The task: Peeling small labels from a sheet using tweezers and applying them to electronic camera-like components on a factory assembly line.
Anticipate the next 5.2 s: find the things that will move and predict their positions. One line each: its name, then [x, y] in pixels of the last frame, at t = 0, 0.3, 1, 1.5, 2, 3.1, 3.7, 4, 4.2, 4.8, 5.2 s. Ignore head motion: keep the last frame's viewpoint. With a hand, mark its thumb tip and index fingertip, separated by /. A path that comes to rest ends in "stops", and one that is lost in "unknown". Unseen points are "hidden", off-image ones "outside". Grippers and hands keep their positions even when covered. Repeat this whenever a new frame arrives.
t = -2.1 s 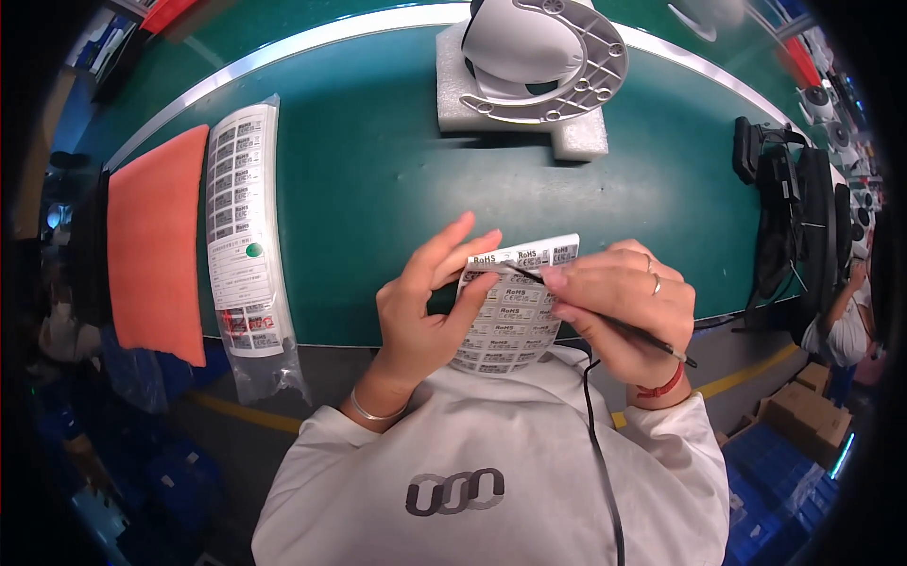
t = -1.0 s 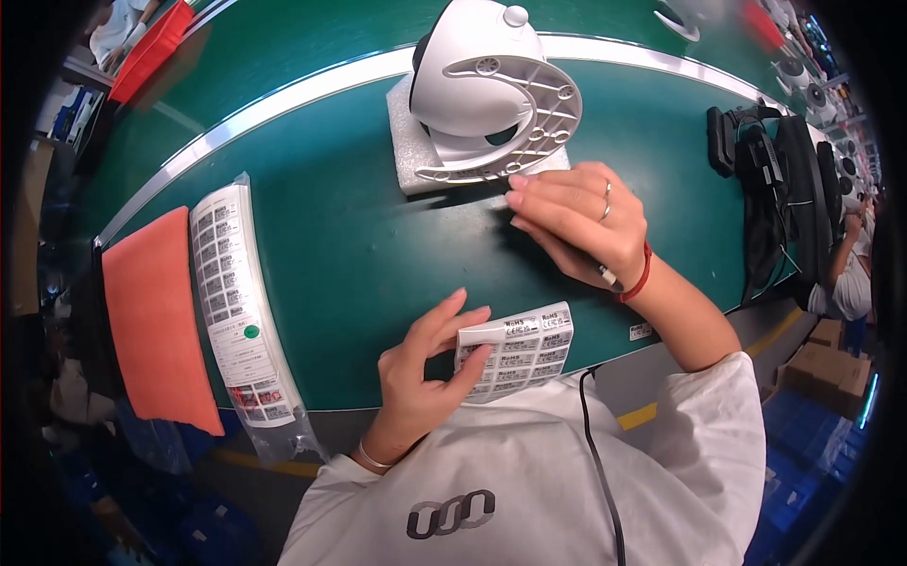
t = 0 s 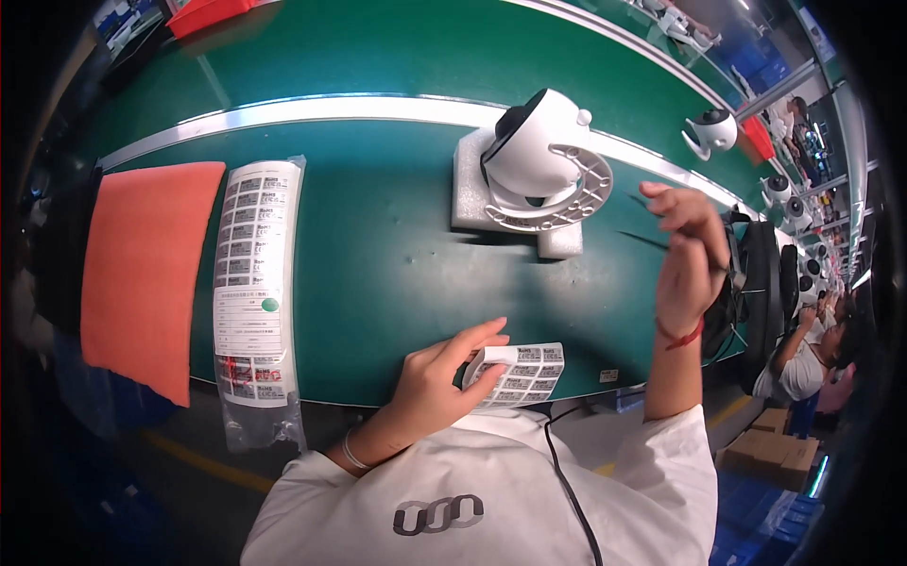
sheet of RoHS labels: [516, 375] [518, 377] [510, 376] [515, 376] [500, 376] [718, 451] [755, 411] [743, 418] [768, 415] [727, 394] [720, 397]
black tweezers: [677, 233] [596, 168] [581, 84] [601, 110] [647, 173] [633, 156] [627, 156] [633, 162] [623, 151] [617, 148] [629, 159]
white dome camera with curved base: [546, 158] [546, 159] [617, 67] [629, 80] [744, 132] stops
left hand: [494, 367]/[496, 318] [500, 364]/[499, 317] [508, 347]/[505, 303] [502, 344]/[498, 301] [478, 339]/[471, 304] [800, 513]/[801, 503] [793, 492]/[793, 480] [791, 516]/[797, 497] [798, 505]/[807, 482] [735, 487]/[783, 443] [778, 422]/[809, 397]
right hand: [662, 232]/[648, 217] [575, 181]/[590, 166] [596, 94]/[598, 90] [597, 128]/[600, 116] [663, 150]/[635, 159] [615, 150]/[614, 136] [608, 148]/[602, 143] [614, 149]/[607, 149] [604, 142]/[600, 140] [600, 148]/[596, 143] [615, 154]/[610, 151]

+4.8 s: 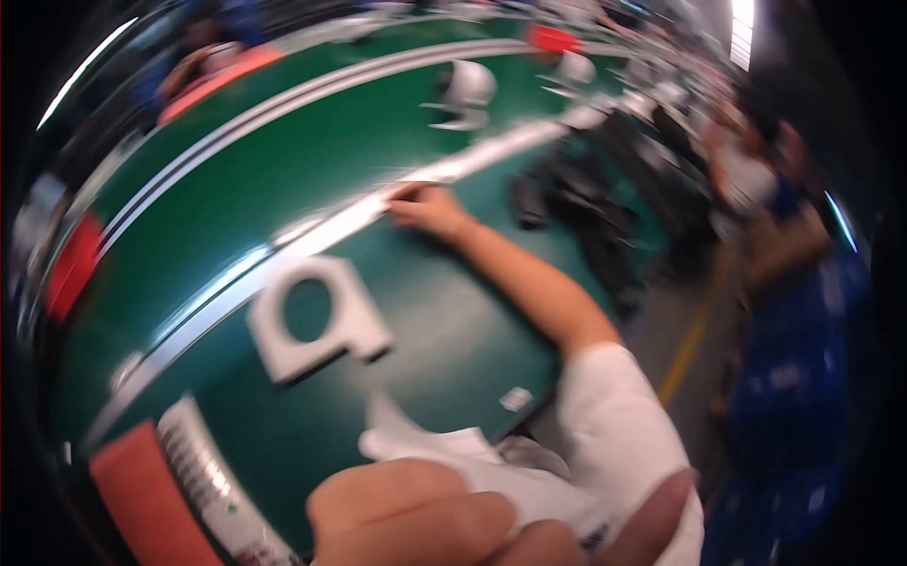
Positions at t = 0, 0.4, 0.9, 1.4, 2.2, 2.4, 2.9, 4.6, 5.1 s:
sheet of RoHS labels: [475, 467] [355, 519] [306, 526] [224, 494] outside outside hidden hidden hidden
black tweezers: [408, 191] [417, 195] [423, 195] [426, 195] [427, 194] [431, 186] [462, 250] hidden [446, 273]
left hand: [571, 539]/[636, 468] [473, 527]/[469, 517] outside outside unknown
right hand: [392, 205]/[389, 201] [407, 199]/[404, 199] [409, 200]/[406, 199] [414, 199]/[410, 197] [414, 198]/[409, 198] [425, 177]/[417, 193] [441, 240]/[462, 237] unknown

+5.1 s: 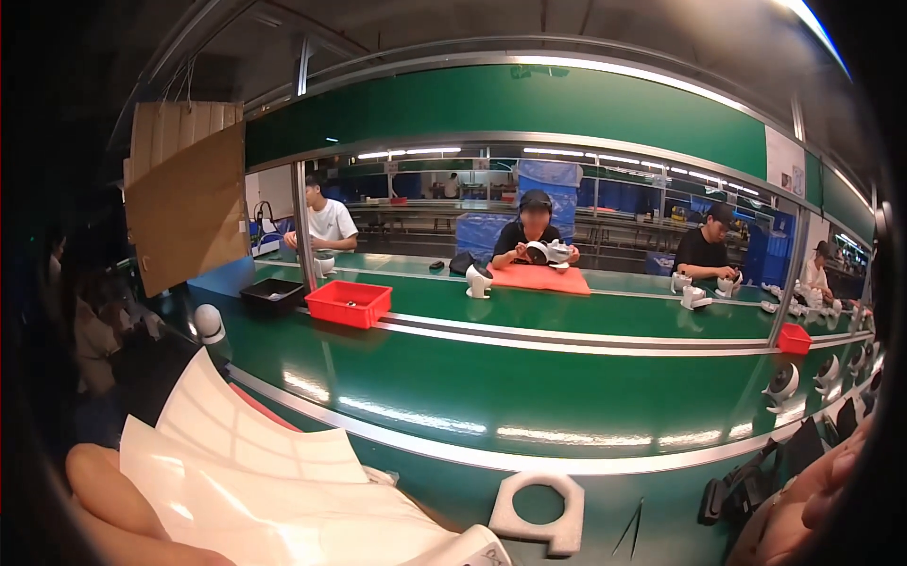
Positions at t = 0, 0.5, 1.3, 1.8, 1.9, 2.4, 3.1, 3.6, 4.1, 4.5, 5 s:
sheet of RoHS labels: [262, 481] [228, 556] outside outside outside outside [531, 563] [540, 555] [549, 553] [538, 558] [534, 548]
left hand: [173, 353]/[134, 339] [185, 422]/[144, 417] outside [559, 554]/[571, 548] [561, 562]/[570, 553] outside/[572, 539] [531, 521]/[532, 498] [506, 516]/[500, 487] [529, 540]/[530, 518] [523, 544]/[529, 522] [511, 534]/[513, 513]

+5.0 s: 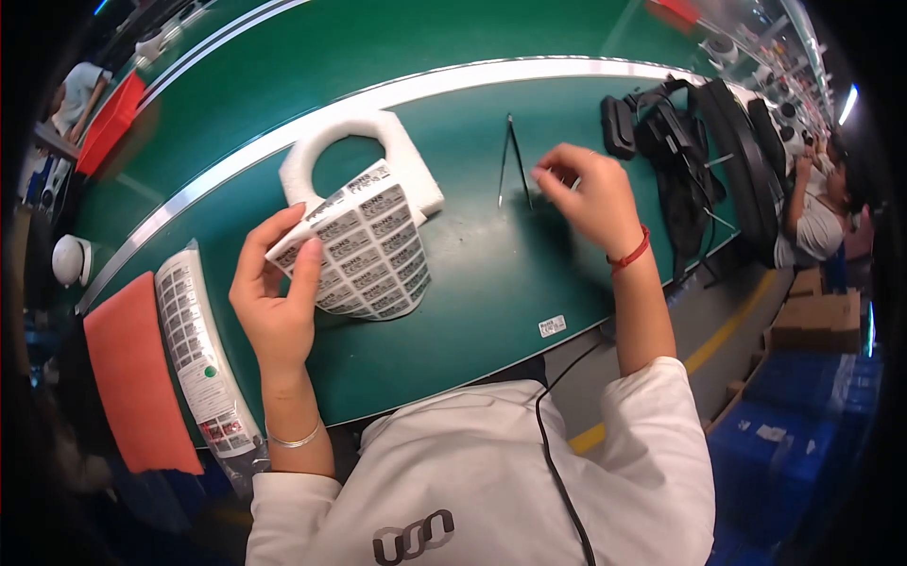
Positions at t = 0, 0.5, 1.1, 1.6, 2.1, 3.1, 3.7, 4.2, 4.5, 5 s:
sheet of RoHS labels: [360, 248] [362, 259] [374, 269] [377, 264] [372, 281] [370, 280] [356, 279] [381, 371] stops
small single RoHS label: [551, 325] [551, 325] [549, 328] [551, 324] [554, 329] [551, 326] [586, 318] [340, 188] [320, 221] [324, 238]
left hand: [312, 244]/[296, 211] [314, 247]/[302, 217] [329, 256]/[316, 226] [334, 246]/[323, 218] [351, 255]/[336, 226] [351, 249]/[336, 222] [333, 245]/[320, 222] [335, 236]/[320, 220] [332, 237]/[308, 210] [325, 233]/[315, 231]
right hand: [538, 177]/[543, 173] [542, 272]/[549, 263] [567, 332]/[572, 327] [569, 321]/[575, 315] [578, 312]/[580, 312] [570, 313]/[579, 310] [598, 310]/[601, 307] [374, 186]/[386, 177] [360, 218]/[365, 208] [356, 236]/[354, 220]

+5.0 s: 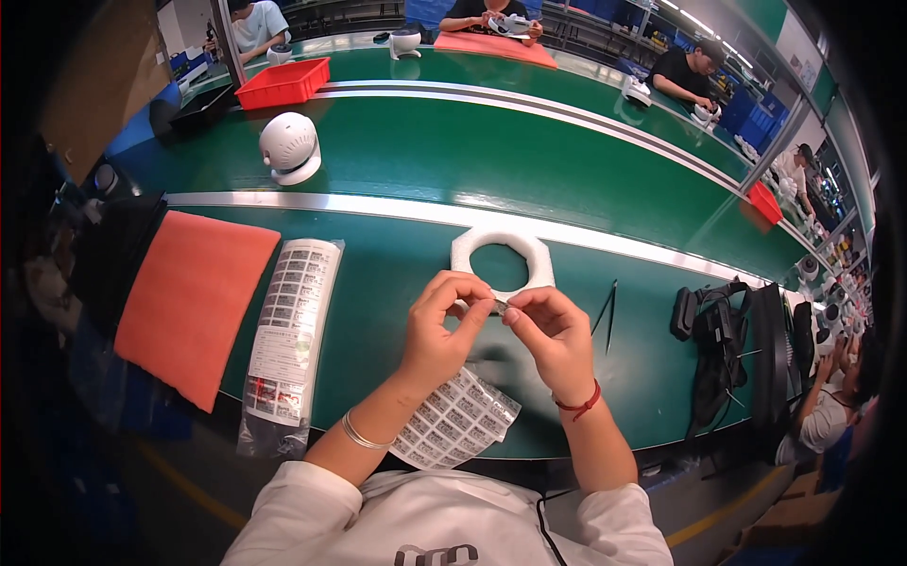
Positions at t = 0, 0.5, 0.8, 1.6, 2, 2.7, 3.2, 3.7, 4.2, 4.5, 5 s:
sheet of RoHS labels: [456, 420] [456, 420] [456, 420] [456, 420] [456, 420] [456, 420] [456, 420] [456, 420] [473, 414] [462, 421] [441, 390]
white dome camera with curved base: [291, 147] [291, 147] [291, 147] [291, 147] [291, 147] [291, 147] [291, 147] [291, 147] [428, 149] [450, 138] [501, 236]
small single RoHS label: [499, 304] [499, 305] [504, 308] [498, 312] [503, 309] [711, 458] hidden hidden hidden hidden hidden
left hand: [490, 302]/[485, 297] [497, 309]/[501, 294] [496, 311]/[500, 298] [492, 313]/[486, 314] [489, 310]/[490, 309] [443, 284]/[452, 283] [390, 325]/[398, 321] [429, 405]/[419, 357] [471, 409]/[464, 355] [468, 411]/[467, 358] [435, 363]/[438, 350]
right hand: [509, 315]/[511, 304] [505, 314]/[503, 309] [507, 316]/[506, 308] [503, 318]/[504, 315] [497, 333]/[509, 300] [704, 461]/[707, 463] [694, 446]/[693, 446] [738, 414]/[739, 404] [417, 204]/[419, 185] [467, 177]/[465, 169] [542, 256]/[540, 241]

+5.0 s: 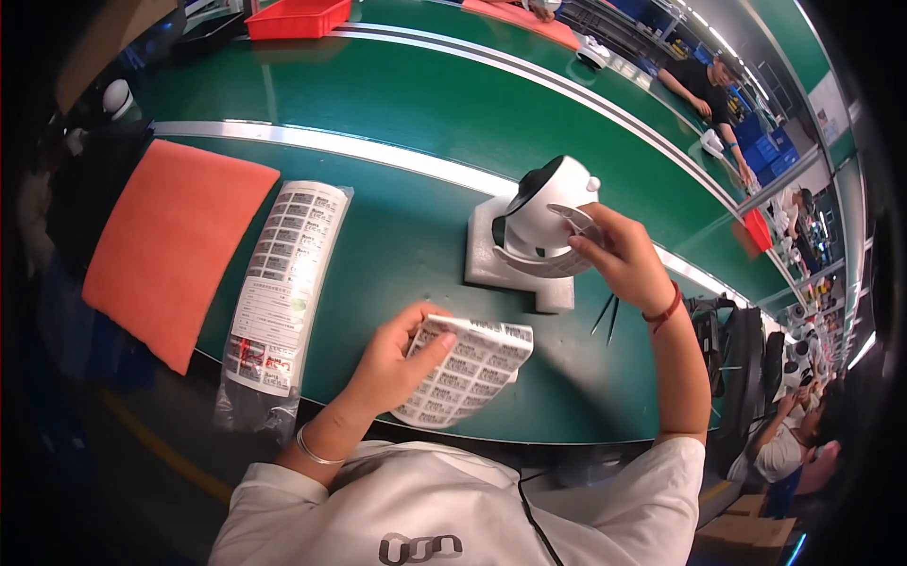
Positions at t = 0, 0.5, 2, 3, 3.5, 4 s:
sheet of RoHS labels: [461, 371] [500, 344] [490, 371] [498, 331] [501, 322] [467, 340]
black tweezers: [608, 314] [608, 314] [629, 351] [594, 367] [593, 371] [556, 362]
small silver RoHS sticker: hidden hidden hidden hidden [524, 314] [539, 302]
left hand: [451, 339]/[454, 324] [496, 343]/[499, 311] [491, 340]/[483, 318] [494, 320]/[489, 306] [487, 326]/[497, 307] [462, 350]/[469, 299]
right hand: [573, 241]/[572, 225] [525, 354]/[539, 324] [607, 352]/[613, 341] [566, 355]/[574, 340] [563, 354]/[568, 345] [553, 347]/[548, 325]

